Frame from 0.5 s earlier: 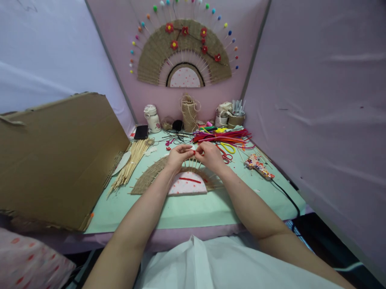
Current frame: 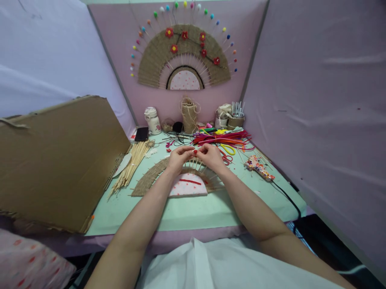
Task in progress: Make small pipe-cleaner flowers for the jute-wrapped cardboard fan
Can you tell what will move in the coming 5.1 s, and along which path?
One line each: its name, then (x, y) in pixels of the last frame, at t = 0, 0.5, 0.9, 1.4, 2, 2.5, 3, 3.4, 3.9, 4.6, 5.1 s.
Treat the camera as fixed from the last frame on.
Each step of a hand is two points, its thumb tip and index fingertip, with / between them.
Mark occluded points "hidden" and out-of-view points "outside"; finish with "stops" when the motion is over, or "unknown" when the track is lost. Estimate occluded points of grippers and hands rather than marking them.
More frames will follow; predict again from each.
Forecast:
left hand: (195, 152)/(193, 148) (191, 152)/(191, 150) (194, 155)/(194, 154) (195, 157)/(194, 156) (192, 154)/(192, 153) (193, 152)/(193, 150) (192, 151)/(191, 152) (194, 154)/(193, 155) (192, 155)/(192, 154) (196, 158)/(196, 157) (192, 151)/(192, 151)
right hand: (196, 152)/(199, 155) (197, 150)/(195, 149) (196, 154)/(196, 155) (195, 156)/(199, 158) (195, 152)/(193, 151) (195, 150)/(193, 150) (195, 151)/(193, 152) (195, 153)/(195, 156) (194, 153)/(194, 155) (195, 158)/(195, 155) (192, 152)/(189, 150)

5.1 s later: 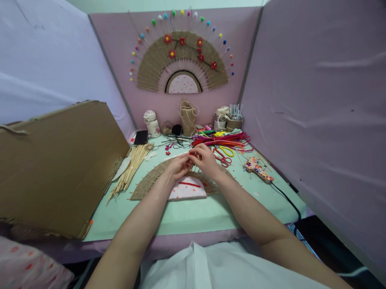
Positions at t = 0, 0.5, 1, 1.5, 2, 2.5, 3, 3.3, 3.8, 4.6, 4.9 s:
small red pipe-cleaner flower: (190, 154) (191, 153) (191, 155) (193, 155) (184, 150) (190, 153) (191, 150) (192, 150) (193, 151) (193, 154) (175, 150)
left hand: (191, 154)/(191, 154) (190, 154)/(189, 150) (190, 155)/(189, 153) (195, 160)/(192, 158) (184, 150)/(184, 147) (188, 152)/(187, 151) (193, 154)/(191, 148) (192, 154)/(192, 149) (191, 153)/(191, 151) (192, 157)/(193, 155) (177, 151)/(177, 151)
right hand: (191, 155)/(188, 153) (192, 155)/(188, 151) (191, 155)/(191, 154) (191, 160)/(194, 156) (194, 152)/(195, 152) (192, 154)/(192, 153) (193, 151)/(194, 150) (193, 151)/(194, 150) (194, 150)/(195, 149) (193, 153)/(193, 151) (206, 140)/(206, 142)

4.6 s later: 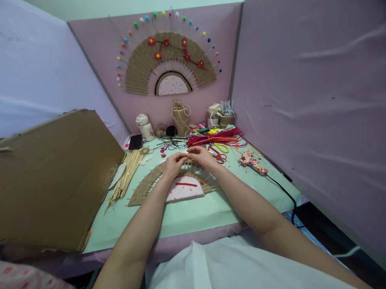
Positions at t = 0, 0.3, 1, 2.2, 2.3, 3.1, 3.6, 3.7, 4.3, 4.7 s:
small red pipe-cleaner flower: (187, 154) (170, 152) hidden hidden hidden hidden hidden hidden hidden hidden
left hand: (187, 157)/(188, 155) (171, 153)/(171, 153) (169, 157)/(171, 154) (150, 150)/(148, 148) (154, 150)/(152, 148) (159, 168)/(159, 167) (158, 165)/(156, 161) (151, 164)/(146, 157) (155, 150)/(149, 144) (179, 159)/(176, 153)
right hand: (186, 153)/(187, 151) (198, 140)/(198, 141) (195, 143)/(195, 144) (223, 129)/(226, 129) (220, 130)/(222, 130) (208, 138)/(208, 136) (210, 134)/(211, 133) (212, 133)/(213, 132) (226, 128)/(226, 127) (197, 158)/(196, 154)

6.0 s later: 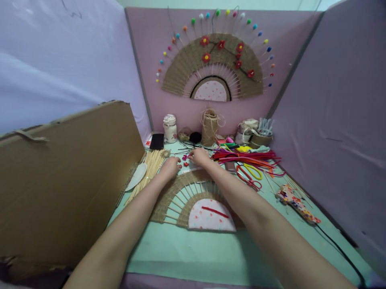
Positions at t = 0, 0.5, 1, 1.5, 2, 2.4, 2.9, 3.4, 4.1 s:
bent magenta pipe-cleaner piece: (185, 157) (185, 154) (209, 169) (212, 173) (207, 176) (202, 171) (209, 175) (210, 176) (211, 179)
left hand: (181, 165)/(180, 162) (179, 162)/(179, 160) (210, 170)/(209, 168) (210, 178)/(212, 175) (206, 176)/(205, 175) (202, 171)/(199, 170) (207, 177)/(209, 175) (210, 179)/(210, 178) (212, 180)/(214, 179)
right hand: (188, 157)/(190, 157) (187, 153)/(188, 157) (213, 167)/(212, 171) (214, 175)/(214, 177) (218, 173)/(216, 163) (220, 160)/(216, 155) (212, 176)/(208, 175) (213, 179)/(210, 179) (215, 178)/(212, 176)

